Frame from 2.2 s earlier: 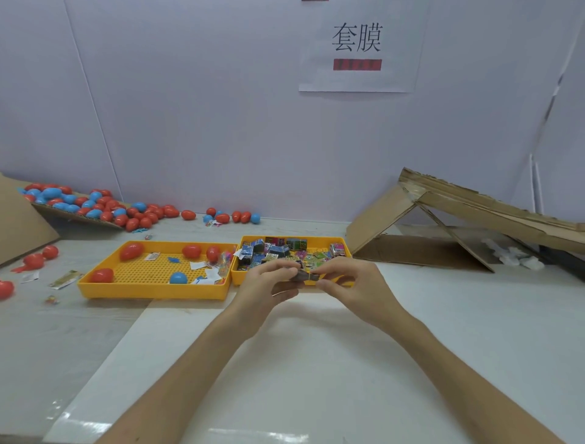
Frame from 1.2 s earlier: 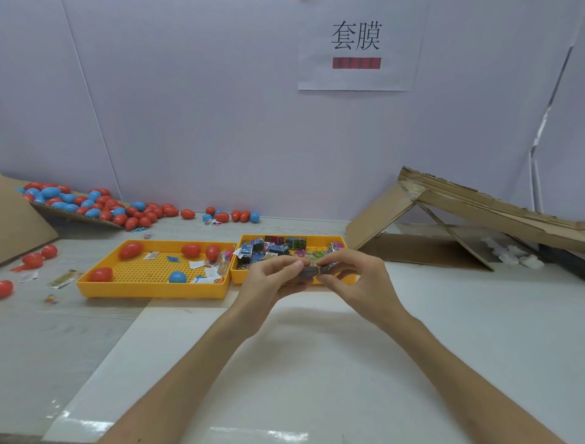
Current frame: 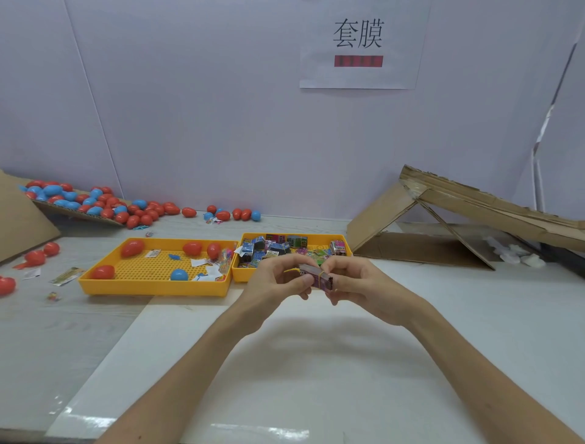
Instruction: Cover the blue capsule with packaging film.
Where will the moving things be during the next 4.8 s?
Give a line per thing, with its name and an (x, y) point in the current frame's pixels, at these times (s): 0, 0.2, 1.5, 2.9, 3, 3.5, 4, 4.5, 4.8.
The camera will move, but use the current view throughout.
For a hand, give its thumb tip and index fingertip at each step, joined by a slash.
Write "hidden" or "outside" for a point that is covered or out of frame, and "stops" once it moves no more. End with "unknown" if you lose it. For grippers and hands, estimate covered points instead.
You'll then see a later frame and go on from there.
stack of printed film sleeves: (316, 276) (314, 272) (310, 280) (309, 287) (309, 287) (311, 280) (311, 282) (309, 274) (308, 265)
left hand: (312, 278)/(317, 270) (310, 273)/(315, 263) (307, 261)/(314, 252) (311, 270)/(307, 274) (310, 268)/(307, 273) (310, 265)/(309, 269) (307, 263)/(315, 259) (301, 259)/(311, 255) (302, 260)/(308, 251)
right hand: (325, 278)/(323, 280) (325, 265)/(321, 273) (315, 277)/(317, 271) (320, 285)/(322, 287) (320, 284)/(324, 287) (323, 281)/(328, 285) (323, 284)/(327, 287) (323, 277)/(325, 280) (332, 265)/(324, 262)

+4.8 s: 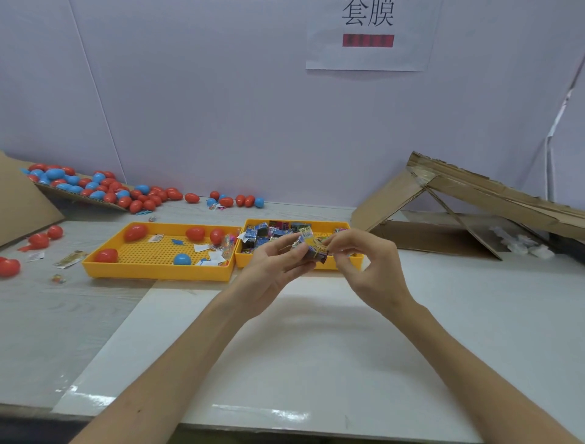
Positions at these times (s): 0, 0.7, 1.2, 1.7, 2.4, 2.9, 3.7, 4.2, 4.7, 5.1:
stack of printed film sleeves: (313, 251) (329, 284) (333, 294) (325, 303) stops
yellow printed film sleeve: (311, 242) (328, 271) (332, 255) (323, 265) (320, 262) (320, 256) (314, 263) stops
left hand: (306, 245)/(313, 238) (328, 277)/(334, 263) (335, 297)/(337, 280) (318, 263)/(324, 265) (318, 261)/(315, 262) (315, 259)/(313, 260) (313, 263)/(312, 258) (314, 269)/(317, 257) (307, 260)/(315, 257) (302, 263)/(322, 254)
right hand: (337, 251)/(329, 249) (324, 260)/(325, 259) (334, 245)/(335, 243) (325, 257)/(328, 245) (322, 259)/(328, 265) (329, 254)/(325, 252) (324, 260)/(313, 258) (320, 271)/(313, 255) (319, 264)/(313, 258) (321, 268)/(314, 264)

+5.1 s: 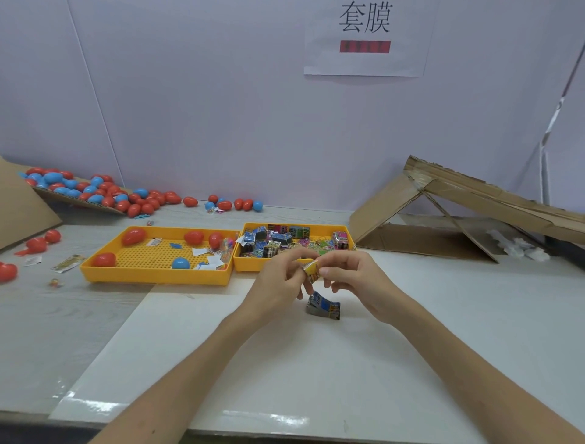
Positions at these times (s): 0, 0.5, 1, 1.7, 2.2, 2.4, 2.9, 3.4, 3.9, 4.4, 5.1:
yellow printed film sleeve: (311, 271) (309, 267) (312, 267) (313, 260) (321, 250) (319, 249) (322, 245) (320, 248) (309, 257) (307, 257) (316, 250)
blue egg-shaped capsule: (181, 264) (181, 264) (181, 264) (181, 264) (180, 248) (179, 242) (300, 244) (304, 248) (297, 258) stops
left hand: (300, 267)/(321, 258) (317, 268)/(324, 270) (315, 262)/(314, 261) (303, 254)/(308, 263) (182, 267)/(182, 253) (182, 248)/(175, 229) (294, 244)/(302, 234) (303, 257)/(309, 233) (301, 256)/(303, 245) stops
right hand: (319, 272)/(312, 268) (316, 274)/(316, 262) (319, 266)/(318, 262) (324, 276)/(314, 253) (336, 266)/(323, 243) (336, 268)/(323, 244) (339, 262)/(324, 240) (336, 259)/(320, 243) (324, 268)/(310, 251) (318, 264)/(313, 250) (330, 255)/(328, 244)

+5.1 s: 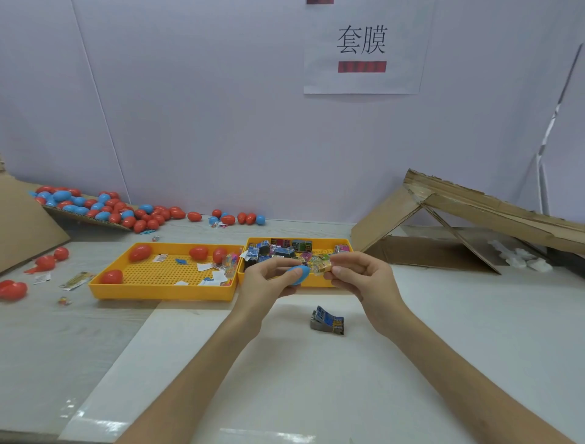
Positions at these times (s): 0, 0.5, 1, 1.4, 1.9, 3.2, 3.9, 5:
yellow printed film sleeve: (319, 265) (318, 268) (315, 274) (321, 275) (319, 271) (316, 270) (317, 275) (314, 278)
blue egg-shaped capsule: (299, 275) (306, 279) (305, 280) (313, 278) (311, 276) (308, 274) (310, 278) (309, 280)
left hand: (301, 269)/(302, 262) (309, 272)/(309, 265) (312, 275)/(310, 268) (310, 276)/(317, 266) (306, 277)/(314, 263) (309, 274)/(308, 263) (314, 279)/(309, 272) (314, 279)/(308, 273)
right hand: (332, 270)/(331, 259) (329, 274)/(327, 265) (321, 277)/(321, 269) (326, 272)/(326, 262) (323, 274)/(324, 266) (323, 278)/(322, 268) (322, 280)/(322, 271) (320, 284)/(321, 274)

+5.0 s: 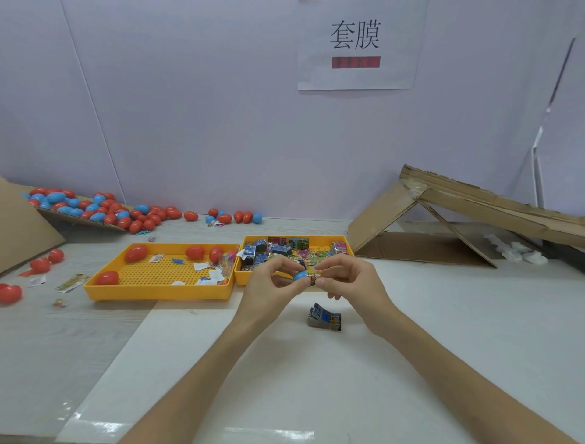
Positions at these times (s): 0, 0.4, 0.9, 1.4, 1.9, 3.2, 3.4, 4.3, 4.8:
yellow printed film sleeve: (311, 276) (313, 276) (316, 276) (315, 277) (317, 276) (306, 264) stops
left hand: (311, 276)/(305, 270) (309, 276)/(305, 269) (311, 279)/(303, 268) (312, 279)/(306, 268) (312, 278)/(308, 271) (318, 282)/(311, 255) stops

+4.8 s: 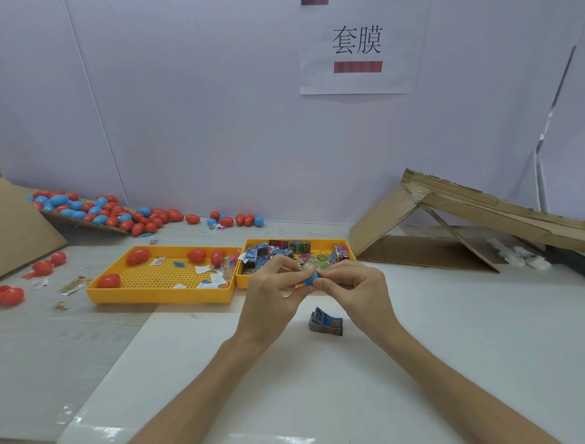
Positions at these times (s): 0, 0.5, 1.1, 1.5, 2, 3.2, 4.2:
left hand: (313, 284)/(312, 263) (310, 279)/(310, 258) (308, 280)/(309, 260) (308, 279)/(309, 262) (309, 278)/(309, 252) (306, 280)/(308, 263) (296, 267)/(302, 256)
right hand: (316, 281)/(315, 271) (317, 278)/(318, 270) (316, 278)/(318, 270) (317, 278)/(319, 270) (317, 275)/(320, 269) (317, 279)/(319, 268) (325, 268)/(317, 260)

